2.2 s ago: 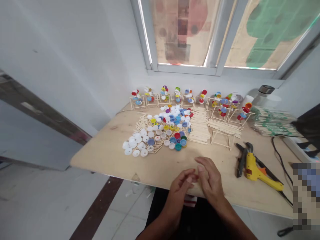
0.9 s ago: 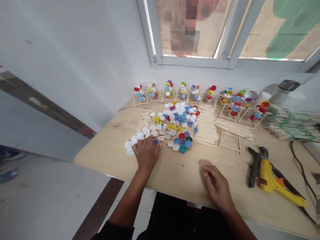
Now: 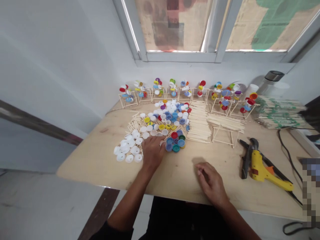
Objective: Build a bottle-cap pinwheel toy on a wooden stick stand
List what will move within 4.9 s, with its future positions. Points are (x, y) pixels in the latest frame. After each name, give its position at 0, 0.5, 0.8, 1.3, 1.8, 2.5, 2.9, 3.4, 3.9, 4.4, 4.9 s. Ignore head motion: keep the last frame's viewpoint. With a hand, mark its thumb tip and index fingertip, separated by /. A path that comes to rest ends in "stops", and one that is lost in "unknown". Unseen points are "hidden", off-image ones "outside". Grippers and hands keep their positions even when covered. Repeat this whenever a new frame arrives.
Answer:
white bottle cap with a hole: (130, 158) (130, 158) (130, 158) (130, 158) (130, 158) (130, 158) (130, 158) (130, 158) (141, 162) (153, 166) (167, 170)
left hand: (164, 143)/(165, 139) (170, 133)/(169, 137) (171, 133)/(169, 136) (193, 137)/(192, 138) (168, 134)/(167, 136) (171, 134)/(170, 134) (172, 148)/(170, 144) (170, 151)/(170, 147) (141, 161)/(141, 154) (140, 161)/(139, 156) (166, 173)/(166, 177)

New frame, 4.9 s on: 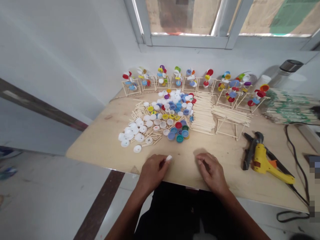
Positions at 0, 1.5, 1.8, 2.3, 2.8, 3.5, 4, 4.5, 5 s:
white bottle cap with a hole: (169, 158) (183, 157) (186, 159) stops
left hand: (168, 160)/(168, 164) (183, 161)/(183, 155) (177, 163)/(177, 157) (142, 152)/(143, 149) (149, 142)/(148, 137) (138, 154)/(138, 151) (153, 144)/(154, 143) (154, 141)/(156, 143) (157, 144)/(158, 146)
right hand: (200, 162)/(196, 160) (200, 162)/(196, 159) (196, 166)/(193, 159) (194, 167)/(191, 158) (187, 166)/(185, 158) stops

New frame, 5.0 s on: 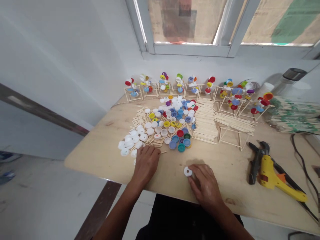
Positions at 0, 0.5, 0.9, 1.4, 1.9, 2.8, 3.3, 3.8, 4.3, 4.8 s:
short wooden stick: (163, 153) (175, 165) (182, 170) (184, 172) (183, 170) (184, 171) (186, 169) (187, 175) stops
yellow hot glue gun: (274, 177) (274, 177) (274, 177) (274, 177) (274, 177) (271, 173) (243, 200) (216, 207) (215, 205) (215, 203)
left hand: (158, 153)/(159, 155) (170, 165)/(170, 170) (180, 172)/(181, 174) (179, 172)/(184, 173) (179, 172)/(183, 172) (180, 173)/(184, 173) (180, 174)/(184, 173) (186, 179)/(188, 175) stops
right hand: (191, 178)/(188, 170) (189, 177)/(187, 168) (189, 175)/(187, 169) (191, 175)/(188, 169) (244, 180)/(240, 168) (279, 185)/(277, 172) (235, 204)/(232, 196) (213, 208)/(212, 206) (214, 204)/(215, 208) (213, 204)/(215, 207)

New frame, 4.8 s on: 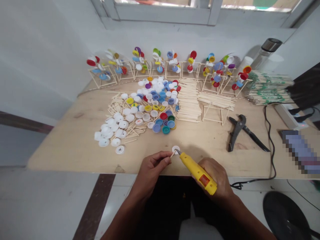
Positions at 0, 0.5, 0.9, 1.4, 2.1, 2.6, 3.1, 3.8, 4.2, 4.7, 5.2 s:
yellow hot glue gun: (198, 173) (196, 174) (196, 174) (208, 163) (208, 159) stops
left hand: (171, 159)/(172, 155) (171, 159)/(172, 155) (171, 159)/(172, 155) (165, 154)/(170, 151) (166, 153)/(171, 151) (165, 153)/(171, 151) (165, 153)/(171, 151) (166, 155)/(170, 150) (170, 160)/(175, 153) stops
right hand: (196, 173)/(198, 176) (194, 175)/(197, 177) (195, 175)/(198, 178) (204, 167)/(206, 167) (203, 164)/(209, 168) (202, 163)/(208, 167) stops

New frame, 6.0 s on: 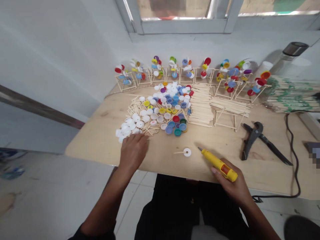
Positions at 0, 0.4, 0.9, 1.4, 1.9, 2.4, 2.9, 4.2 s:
yellow hot glue gun: (219, 165) (218, 165) (218, 165) (218, 165) (219, 165) (219, 173) (215, 179) (217, 181)
left hand: (146, 142)/(149, 139) (145, 138)/(149, 137) (160, 145)/(162, 145) (161, 138)/(162, 142) (161, 139)/(161, 143) (186, 162)/(184, 157) (189, 163)/(188, 159) (191, 164)/(189, 160)
right hand: (212, 169)/(217, 172) (213, 170)/(218, 173) (213, 170)/(217, 172) (213, 170)/(218, 173) (213, 169)/(219, 174) (212, 176)/(215, 177) (208, 179)/(213, 183) (209, 180)/(217, 186)

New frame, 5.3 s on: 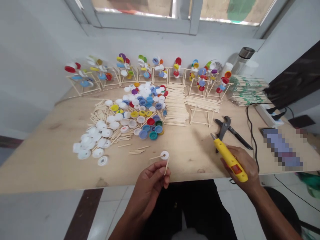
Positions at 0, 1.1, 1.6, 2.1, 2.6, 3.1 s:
short wooden stick: (166, 167) (173, 171) (173, 169) (173, 170) (178, 156) (171, 155)
yellow hot glue gun: (230, 159) (231, 141) (232, 145) stops
left hand: (168, 169)/(167, 165) (174, 173)/(174, 169) (174, 171)/(171, 170) (173, 174)/(169, 174) (159, 167)/(160, 164) (163, 160)/(164, 153)
right hand: (224, 161)/(224, 153) (232, 144)/(231, 138) (224, 161)/(219, 155) (173, 175)/(172, 174) (176, 161)/(178, 163) (173, 155)/(173, 158)

